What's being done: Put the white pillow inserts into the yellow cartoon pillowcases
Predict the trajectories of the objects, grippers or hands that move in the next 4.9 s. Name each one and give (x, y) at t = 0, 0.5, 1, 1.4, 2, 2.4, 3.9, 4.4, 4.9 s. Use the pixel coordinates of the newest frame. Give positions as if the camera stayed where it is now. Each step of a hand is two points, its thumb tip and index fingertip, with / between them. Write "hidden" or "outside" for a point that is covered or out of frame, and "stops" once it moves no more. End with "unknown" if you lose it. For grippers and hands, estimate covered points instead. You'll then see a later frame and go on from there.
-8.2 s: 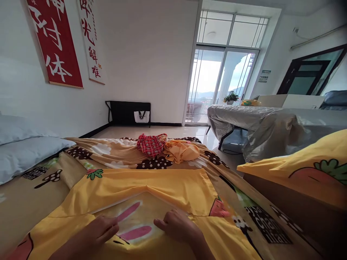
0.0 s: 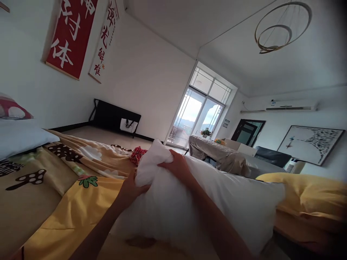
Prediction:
white pillow insert: (203, 202) (202, 199) (205, 206) (185, 198) (201, 203) (204, 203) (180, 210) (178, 206) (176, 202)
yellow carrot-print pillowcase: (87, 217) (87, 217) (87, 217) (87, 217) (87, 217) (87, 217) (113, 252) (112, 257) outside
left hand: (149, 186)/(141, 169) (142, 186)/(139, 185) (135, 194)/(134, 194) (146, 198)/(146, 199) unknown
right hand: (159, 162)/(163, 153) (150, 181)/(141, 172) (155, 188)/(149, 168) (177, 159)/(176, 154) (147, 213)/(148, 196) (160, 204)/(158, 190) (154, 207)/(145, 199) unknown

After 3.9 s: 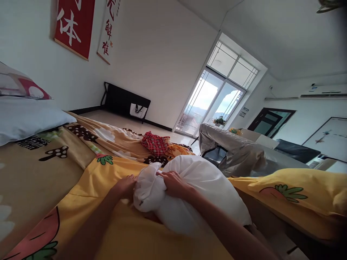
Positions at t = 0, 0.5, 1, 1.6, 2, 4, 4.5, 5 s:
white pillow insert: (192, 194) (190, 189) (187, 186) (198, 194) (214, 183) (235, 228) (243, 232) (251, 234)
yellow carrot-print pillowcase: (130, 220) (130, 226) (131, 242) (130, 244) (143, 233) outside outside outside
left hand: (135, 192)/(139, 186) (136, 179)/(135, 182) (140, 178)/(141, 178) (143, 176)/(143, 177) (147, 179)/(143, 181) outside/(168, 247) unknown

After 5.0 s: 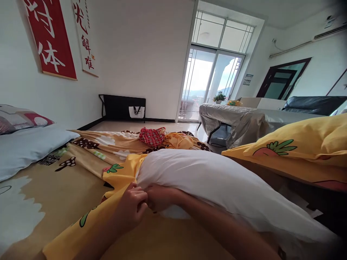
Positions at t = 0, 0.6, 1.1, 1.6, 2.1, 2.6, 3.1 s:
white pillow insert: (225, 189) (220, 180) (219, 176) (224, 193) (214, 194) (209, 188) (211, 191)
yellow carrot-print pillowcase: (141, 227) (153, 227) (149, 219) (139, 223) (127, 226) (138, 228) (140, 210)
left hand: (143, 201)/(143, 208) (150, 220)/(146, 222) (159, 199)/(155, 202) (159, 195)/(157, 196) (161, 225)/(156, 223) (158, 189)/(153, 195) (146, 177)/(144, 181)
right hand: (149, 208)/(148, 211) (166, 182)/(156, 179) (165, 189)/(158, 190) (158, 208)/(155, 210) (184, 196)/(173, 185) (187, 212)/(178, 216) (160, 163)/(161, 154)

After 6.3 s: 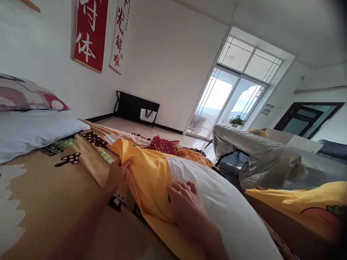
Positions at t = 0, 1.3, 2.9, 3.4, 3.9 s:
white pillow insert: (222, 209) (240, 204) stops
yellow carrot-print pillowcase: (152, 188) (151, 193) (157, 196) (159, 193) (154, 194)
left hand: (133, 161)/(131, 162) (141, 171)/(134, 178) (155, 178)/(149, 182) (150, 175)/(145, 180) (142, 186)/(134, 186)
right hand: (170, 199)/(163, 193) (143, 184)/(137, 191) (155, 182)/(149, 176) (160, 175)/(158, 178) (155, 178)/(154, 180)

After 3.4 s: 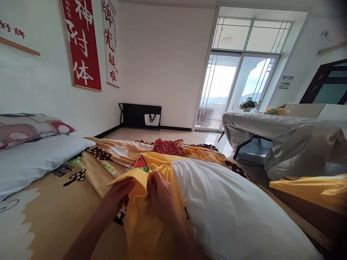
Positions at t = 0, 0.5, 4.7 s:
yellow carrot-print pillowcase: (152, 202) (149, 203) (141, 204)
left hand: (136, 185)/(134, 189) (132, 196)/(125, 197) (107, 176)/(111, 165)
right hand: (148, 182)/(147, 185) (143, 186)/(142, 189) (135, 200)/(135, 206)

